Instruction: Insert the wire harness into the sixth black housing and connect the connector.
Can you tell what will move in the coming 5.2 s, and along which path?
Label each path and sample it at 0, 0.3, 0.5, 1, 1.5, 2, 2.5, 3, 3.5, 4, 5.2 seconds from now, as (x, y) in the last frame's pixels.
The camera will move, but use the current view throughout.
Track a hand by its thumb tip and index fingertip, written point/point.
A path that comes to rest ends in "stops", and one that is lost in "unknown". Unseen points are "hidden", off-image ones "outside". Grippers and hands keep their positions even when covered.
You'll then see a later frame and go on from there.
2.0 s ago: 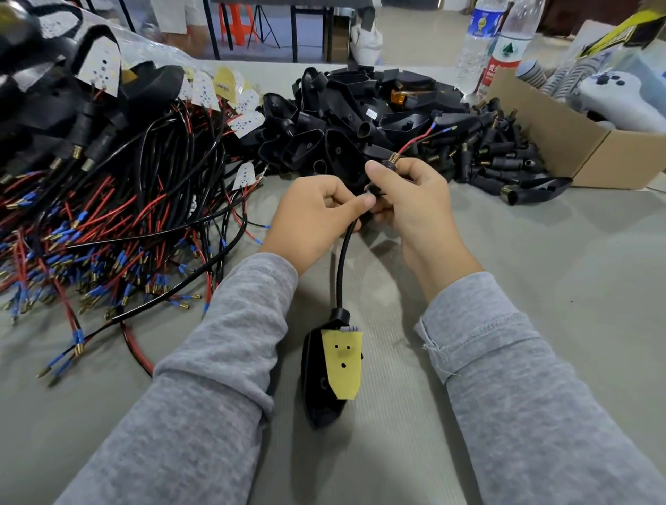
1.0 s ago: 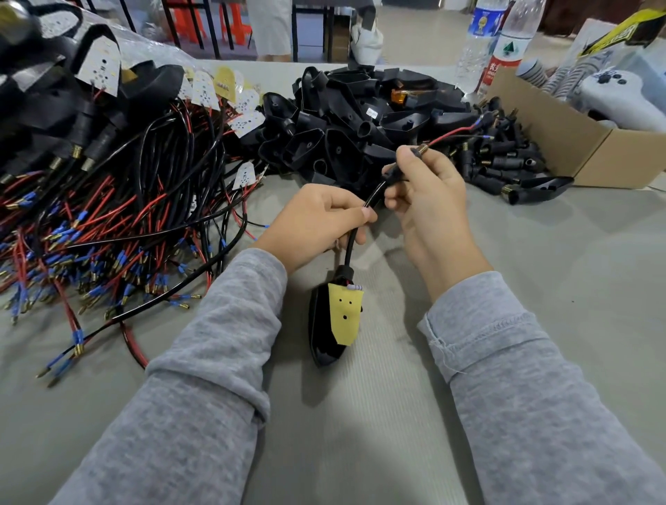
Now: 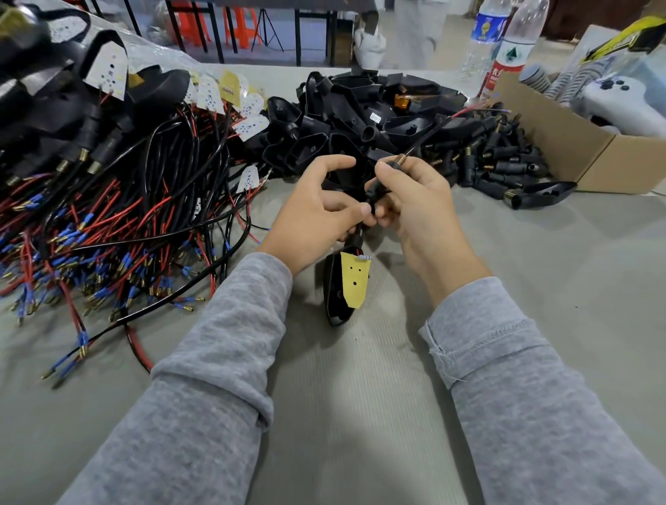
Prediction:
black plastic lamp housing: (336, 288) (333, 274) (333, 263) (328, 255) (330, 245) (346, 211) (328, 185) (329, 194) (330, 199) (334, 200) (338, 196)
wire harness with LED board: (375, 193) (404, 160) (425, 156) (430, 158) (428, 152) (474, 160) (468, 173) (446, 202) (440, 205) (438, 206) (446, 212)
black connector stem: (380, 182) (381, 183) (392, 177) (388, 184) (379, 188) (422, 175) (401, 179) (384, 190) (382, 199) (380, 197) hidden
left hand: (367, 206)/(357, 165) (363, 192)/(362, 176) (360, 194)/(368, 189) (363, 205)/(368, 190) (346, 202)/(365, 193) (355, 211)/(360, 182) (322, 197)/(327, 164) (318, 198)/(339, 165) (331, 204)/(325, 173) (319, 201)/(345, 175) (332, 181)/(343, 177)
right hand: (379, 168)/(377, 169) (380, 168)/(379, 174) (393, 163)/(391, 166) (386, 167)/(391, 171) (406, 149)/(373, 165) (459, 151)/(426, 161) (439, 162)/(407, 175) (360, 177)/(356, 167) (349, 194)/(338, 167) (349, 211)/(343, 188) (356, 193)/(352, 191)

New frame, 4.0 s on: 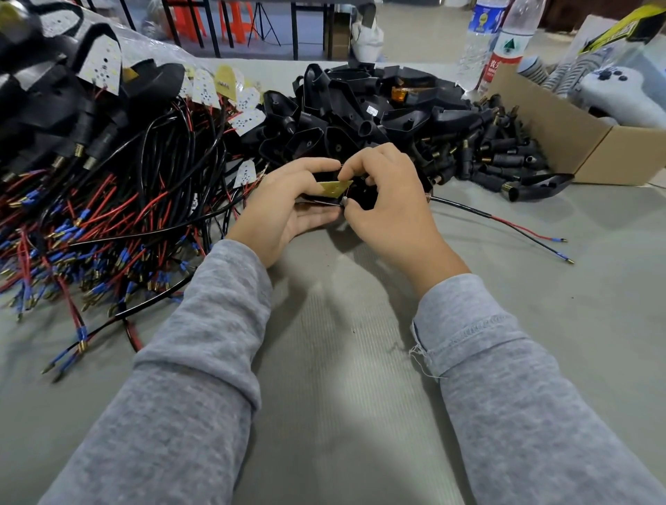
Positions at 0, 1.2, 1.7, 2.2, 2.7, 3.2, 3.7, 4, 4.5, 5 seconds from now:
black plastic lamp housing: (331, 194) (335, 190) (333, 188) (327, 187) (287, 157) (262, 151) (259, 157) (264, 160) (268, 151) (243, 141)
wire harness with LED board: (435, 199) (443, 204) (444, 207) (448, 212) (411, 202) (390, 200) (394, 201) (395, 199) (391, 201) (369, 209)
black connector stem: (377, 191) hidden hidden hidden (359, 182) (347, 175) (336, 171) (331, 170) (326, 171) (310, 168)
left hand: (316, 195)/(342, 169) (329, 175)/(340, 170) (320, 176)/(336, 163) (310, 187)/(305, 154) (278, 167)/(274, 166) (253, 162)/(249, 163) (248, 166)/(246, 164) (253, 168)/(255, 164) (275, 152)/(296, 160) (298, 152)/(317, 150)
right hand: (346, 204)/(340, 182) (353, 186)/(349, 184) (365, 191)/(346, 174) (383, 188)/(361, 173) (376, 183)/(371, 172) (370, 192)/(366, 184) (363, 182)/(359, 185) (357, 177)/(348, 179) (354, 177)/(349, 186) (338, 193)/(325, 181)

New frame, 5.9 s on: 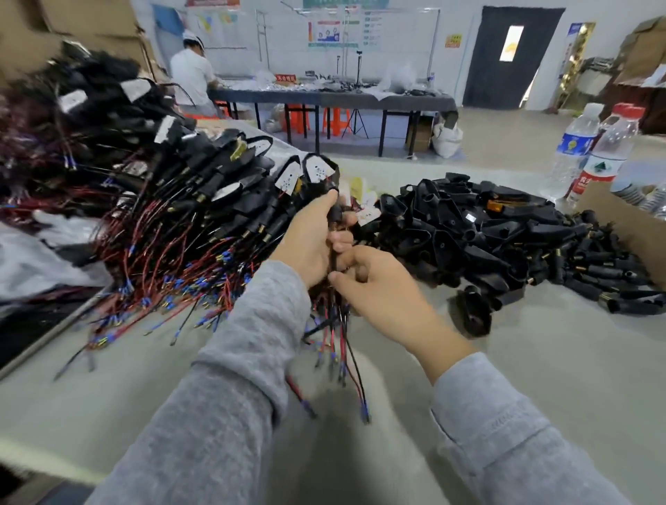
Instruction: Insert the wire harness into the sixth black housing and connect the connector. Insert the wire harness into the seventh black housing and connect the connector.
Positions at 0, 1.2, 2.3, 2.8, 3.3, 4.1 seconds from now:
black plastic lamp housing: (321, 175) (253, 168) stops
wire harness with LED board: (335, 286) (246, 261) stops
black connector stem: (335, 217) (254, 214) stops
wire harness with LED board: hidden (341, 294) (399, 293) (479, 270) (547, 285) (514, 280)
black plastic lamp housing: (473, 310) (473, 310) (473, 310) (473, 310) (473, 310) (456, 296)
left hand: (335, 195)/(348, 205) (353, 280)/(360, 278) (426, 282)/(431, 284) (457, 286)/(456, 295) (430, 274)/(415, 250) (434, 295)/(424, 270)
right hand: (332, 276)/(339, 282) (399, 281)/(390, 290) (460, 252)/(449, 259) (492, 252)/(485, 256) (526, 271)/(500, 278) (464, 269)/(464, 268)

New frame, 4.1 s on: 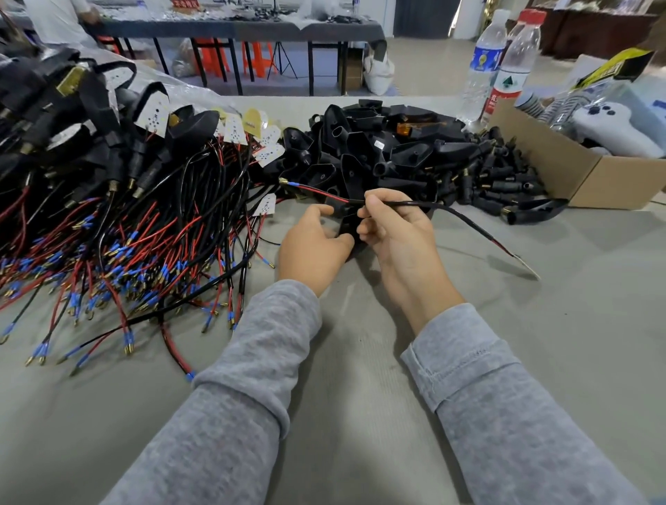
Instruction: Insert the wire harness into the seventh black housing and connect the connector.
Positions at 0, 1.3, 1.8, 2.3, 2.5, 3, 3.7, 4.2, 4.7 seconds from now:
wire harness with LED board: (416, 204) (421, 205) (419, 205) (422, 206) (422, 207) (421, 207) (425, 207) (430, 206) (431, 207)
black plastic lamp housing: (351, 229) (312, 210) (313, 210) (322, 212) (324, 213) (331, 216) (330, 215) (335, 218) (335, 218)
left hand: (345, 234)/(334, 209) (279, 194)/(312, 191) (284, 196)/(312, 191) (315, 204)/(327, 197) (313, 203)/(327, 196) (324, 212)/(335, 203) (318, 203)/(331, 202) (324, 205)/(330, 203) (313, 199)/(333, 207)
right hand: (368, 200)/(365, 198) (381, 200)/(371, 203) (380, 199)/(370, 203) (381, 202)/(375, 202) (379, 205)/(373, 204) (379, 208)/(373, 206) (387, 207)/(382, 206) (390, 203)/(385, 202) (391, 200)/(387, 198)

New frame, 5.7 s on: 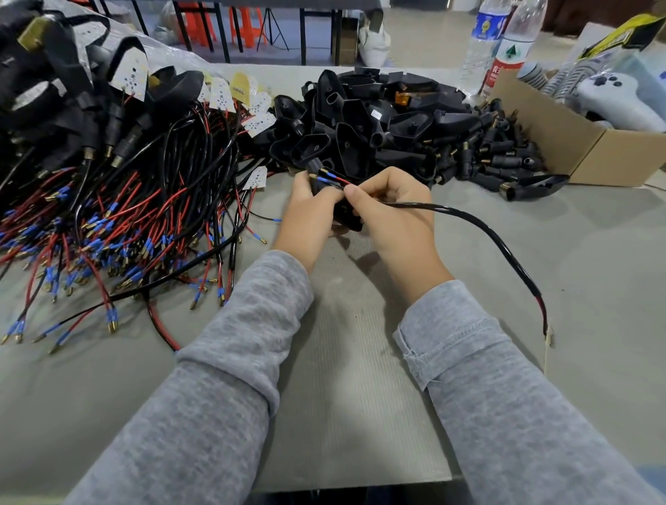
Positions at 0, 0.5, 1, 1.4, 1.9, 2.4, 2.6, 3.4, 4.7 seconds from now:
wire harness with LED board: (458, 213) (465, 225) (481, 201) (482, 203) (434, 198) (434, 193) (422, 193) (362, 186) (328, 204)
black plastic lamp housing: (339, 203) (340, 187) (352, 190) (364, 198) (374, 190) (379, 199) (373, 206) (380, 176) (367, 177)
left hand: (337, 193)/(336, 181) (347, 195)/(341, 169) (353, 195)/(362, 186) (342, 174)/(360, 174) (294, 171)/(315, 174) (296, 195)/(305, 166) (326, 202)/(349, 195) (320, 177)/(320, 198) (354, 195)/(340, 218)
right hand: (348, 190)/(355, 198) (363, 190)/(357, 185) (362, 187)/(371, 177) (364, 192)/(371, 185) (388, 163)/(381, 167) (403, 170)/(400, 194) (387, 164)/(395, 198) (388, 162)/(386, 156) (407, 163)/(381, 168)

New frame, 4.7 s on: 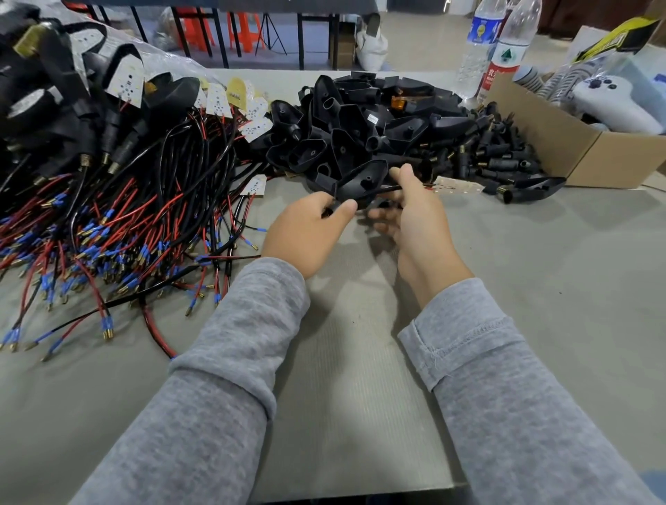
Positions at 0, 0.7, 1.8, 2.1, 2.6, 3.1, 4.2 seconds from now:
wire harness with LED board: (325, 208) (309, 205) (298, 239) (298, 239) (297, 240) (297, 239) (245, 160)
black plastic lamp housing: (363, 181) (351, 193) (354, 208) (349, 188) (365, 184) (373, 182) (357, 201)
left hand: (351, 199)/(337, 222) (334, 197)/(327, 213) (365, 223)/(350, 193) (361, 213)/(343, 184) (367, 215)/(361, 187) (373, 214)/(375, 176) (273, 164)/(295, 161)
right hand: (403, 167)/(377, 172) (431, 171)/(416, 183) (374, 190)/(373, 201) (366, 185)/(365, 202) (364, 187)/(393, 162) (378, 174)/(373, 180) (360, 203)/(361, 205)

